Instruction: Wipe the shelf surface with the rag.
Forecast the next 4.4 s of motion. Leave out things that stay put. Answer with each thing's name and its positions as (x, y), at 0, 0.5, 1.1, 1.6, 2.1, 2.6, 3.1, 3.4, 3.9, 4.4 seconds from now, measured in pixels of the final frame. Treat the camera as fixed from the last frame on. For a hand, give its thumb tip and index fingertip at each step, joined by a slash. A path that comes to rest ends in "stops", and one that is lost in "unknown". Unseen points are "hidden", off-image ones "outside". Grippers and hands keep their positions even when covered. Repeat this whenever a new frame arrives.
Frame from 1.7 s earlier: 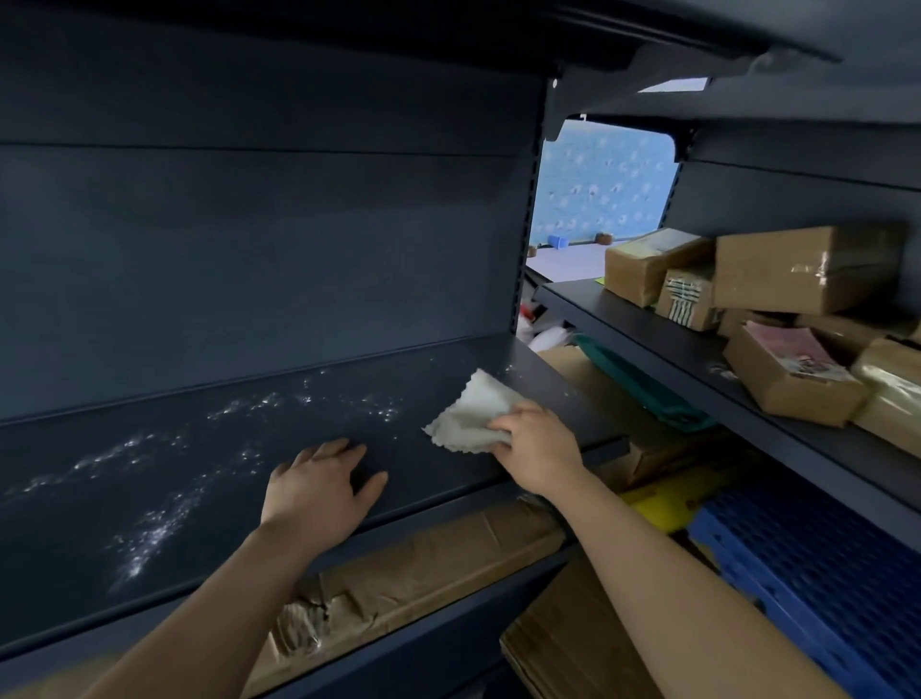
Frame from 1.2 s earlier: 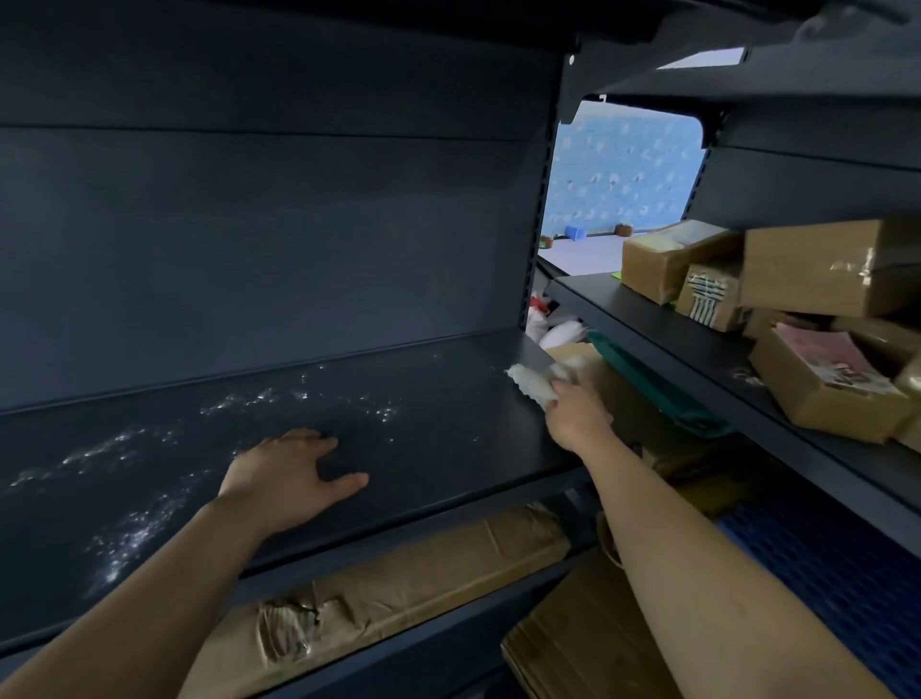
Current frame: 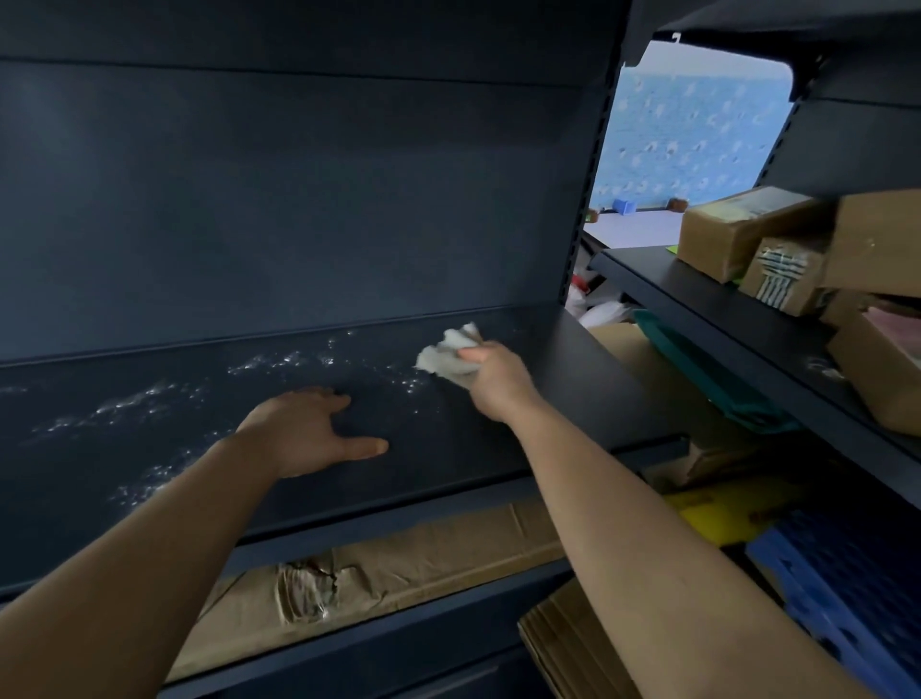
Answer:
white cleaning rag: (450, 356) (582, 383) (597, 389) (578, 361) (413, 351) (499, 313) (428, 320) (483, 352) (275, 369) (351, 399)
left hand: (387, 450)/(349, 393) (387, 443)/(355, 394) (387, 441)/(355, 393) (367, 431)/(335, 390) (367, 430)/(337, 389) (369, 430)/(340, 387) (358, 432)/(323, 379) (220, 471)/(176, 411) (91, 489)/(93, 440) (22, 511)/(20, 460)
right hand: (470, 373)/(456, 344) (603, 421)/(584, 385) (611, 430)/(600, 399) (583, 363)/(582, 353) (441, 368)/(419, 338) (500, 341)/(513, 305) (449, 350)/(435, 311) (495, 384)/(483, 348) (293, 413)/(287, 362) (358, 446)/(358, 389)

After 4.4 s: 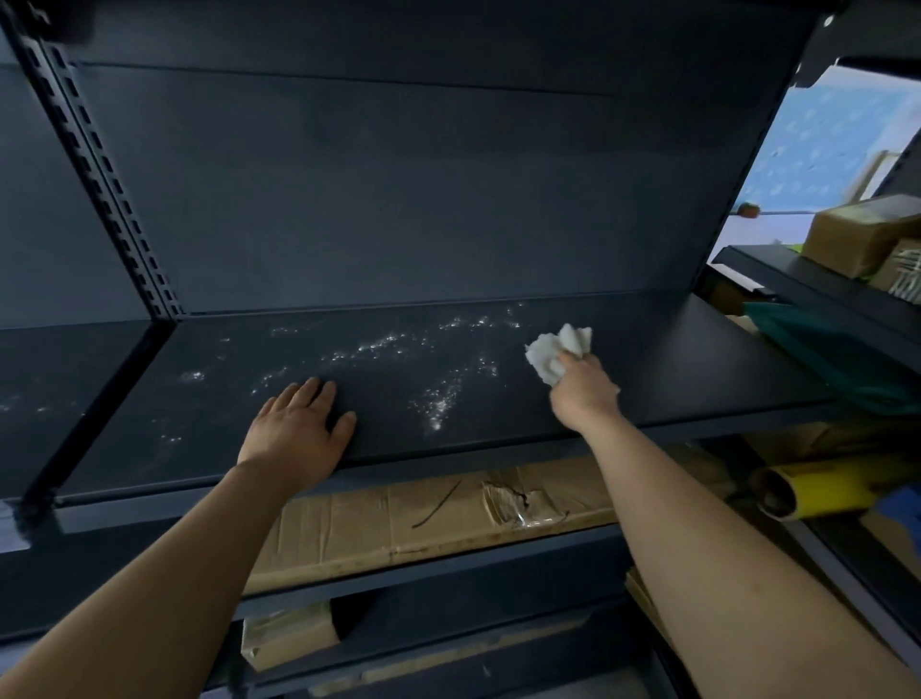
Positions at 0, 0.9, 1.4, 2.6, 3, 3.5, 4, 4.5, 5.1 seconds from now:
white cleaning rag: (557, 352) (497, 333) (563, 305) (464, 298) (468, 289) (383, 329) (467, 350) (414, 345) (262, 378)
left hand: (350, 410)/(328, 377) (348, 389)/(326, 365) (340, 381)/(315, 367) (340, 382)/(316, 366) (339, 382)/(316, 366) (334, 387)/(313, 361) (251, 424)/(229, 389) (236, 428)/(217, 386) (182, 435)/(176, 398)
right hand: (567, 388)/(559, 345) (510, 363)/(503, 334) (566, 339)/(569, 303) (464, 331)/(457, 316) (470, 318)/(470, 291) (401, 361)/(391, 331) (479, 390)/(468, 341) (423, 389)/(425, 341) (278, 420)/(278, 378)

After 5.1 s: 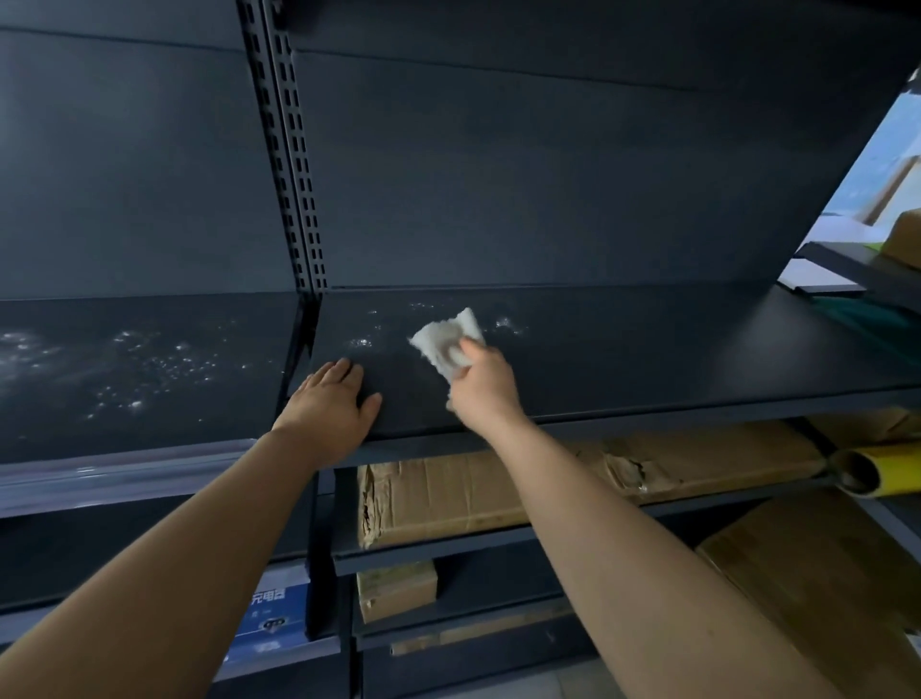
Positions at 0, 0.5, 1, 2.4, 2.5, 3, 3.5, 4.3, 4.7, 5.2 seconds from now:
white cleaning rag: (448, 343) (531, 305) (443, 317) (325, 324) (333, 322) (340, 294) (305, 364) (376, 358) (399, 379) (425, 374)
left hand: (378, 392)/(357, 361) (352, 381)/(337, 352) (335, 383)/(317, 348) (252, 386)/(246, 364) (252, 384)/(247, 364) (249, 382)/(245, 359) (238, 377)/(244, 384) (237, 412)/(232, 396) (232, 417)/(231, 401) (227, 417)/(232, 392)
right hand: (467, 380)/(457, 344) (546, 346)/(529, 301) (470, 336)/(453, 310) (357, 338)/(334, 318) (367, 325)/(341, 305) (369, 321)/(339, 290) (352, 362)/(309, 356) (410, 369)/(382, 345) (428, 414)/(404, 379) (453, 407)/(436, 375)

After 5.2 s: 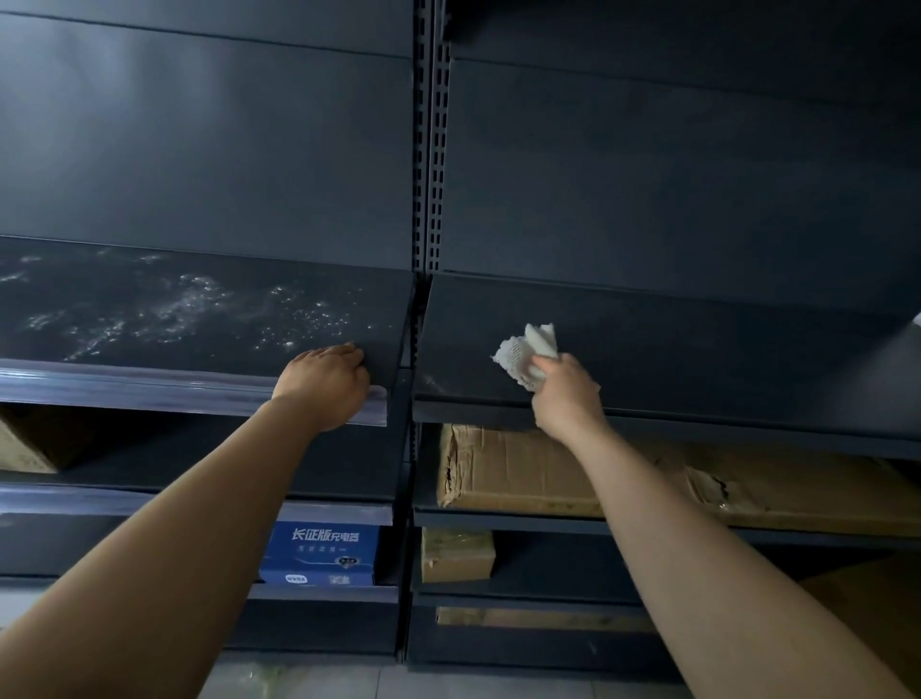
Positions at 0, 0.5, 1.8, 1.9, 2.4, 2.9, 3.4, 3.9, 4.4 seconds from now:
white cleaning rag: (525, 356) (398, 385) (463, 367) (437, 380) (620, 333) (589, 295) (595, 306) (595, 332) (467, 307)
left hand: (360, 364)/(361, 346) (339, 365)/(356, 345) (359, 358)/(365, 354) (366, 352)/(373, 351) (389, 333)/(385, 344) (392, 333)/(389, 343) (395, 339)/(390, 343) (394, 338)/(384, 348) (328, 339)/(336, 337)
right hand: (549, 389)/(534, 358) (435, 398)/(399, 384) (453, 389)/(447, 382) (452, 388)/(440, 379) (638, 340)/(618, 329) (593, 324)/(579, 298) (601, 278)/(599, 281) (599, 350)/(586, 332) (475, 345)/(474, 303)

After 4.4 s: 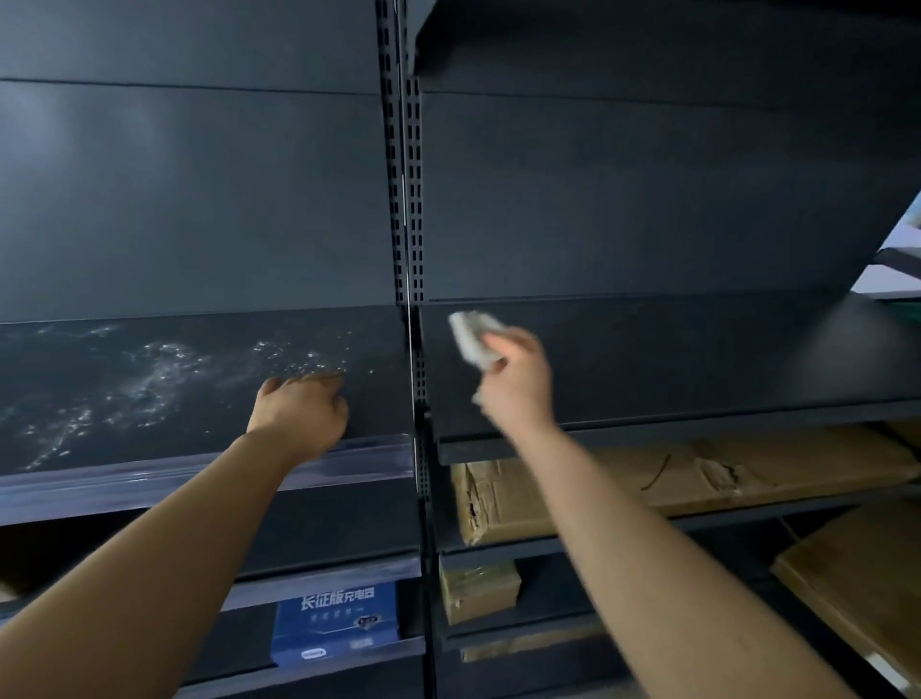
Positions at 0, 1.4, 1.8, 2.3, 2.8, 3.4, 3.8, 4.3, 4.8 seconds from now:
white cleaning rag: (476, 339) (420, 308) (420, 340) (430, 414) (409, 393) (230, 404) (382, 361) (238, 336) (272, 322)
left hand: (333, 393)/(338, 389) (280, 370)/(286, 366) (279, 376)/(284, 371) (254, 411)/(260, 414) (205, 411)/(220, 395) (109, 429)/(134, 412) (103, 426)/(121, 394) (105, 418)/(118, 387) (114, 398)/(121, 373)
right hand: (491, 377)/(482, 334) (429, 328)/(414, 315) (433, 368)/(413, 356) (439, 443)/(418, 436) (429, 411)/(422, 362) (248, 434)/(239, 398) (381, 392)/(377, 362) (258, 346)/(245, 323) (273, 339)/(278, 312)

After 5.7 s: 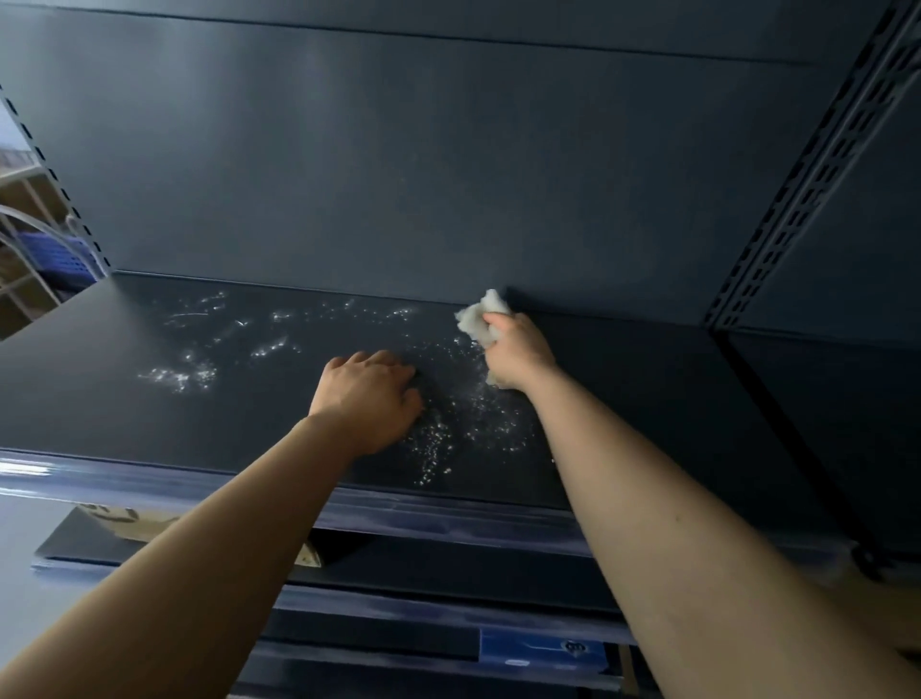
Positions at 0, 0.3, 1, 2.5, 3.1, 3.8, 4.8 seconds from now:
white cleaning rag: (482, 320) (569, 321) (589, 373) (685, 409) (499, 364) (712, 446) (519, 406)
left hand: (416, 386)/(415, 371) (400, 391)/(404, 373) (354, 432)/(368, 388) (363, 423)/(362, 410) (362, 422)/(362, 405) (350, 423)/(354, 418) (209, 437)/(208, 426)
right hand: (494, 345)/(484, 315) (589, 341)/(576, 301) (609, 406)/(602, 352) (675, 420)/(680, 389) (525, 387)/(518, 337) (736, 488)/(712, 453) (508, 444)/(531, 409)

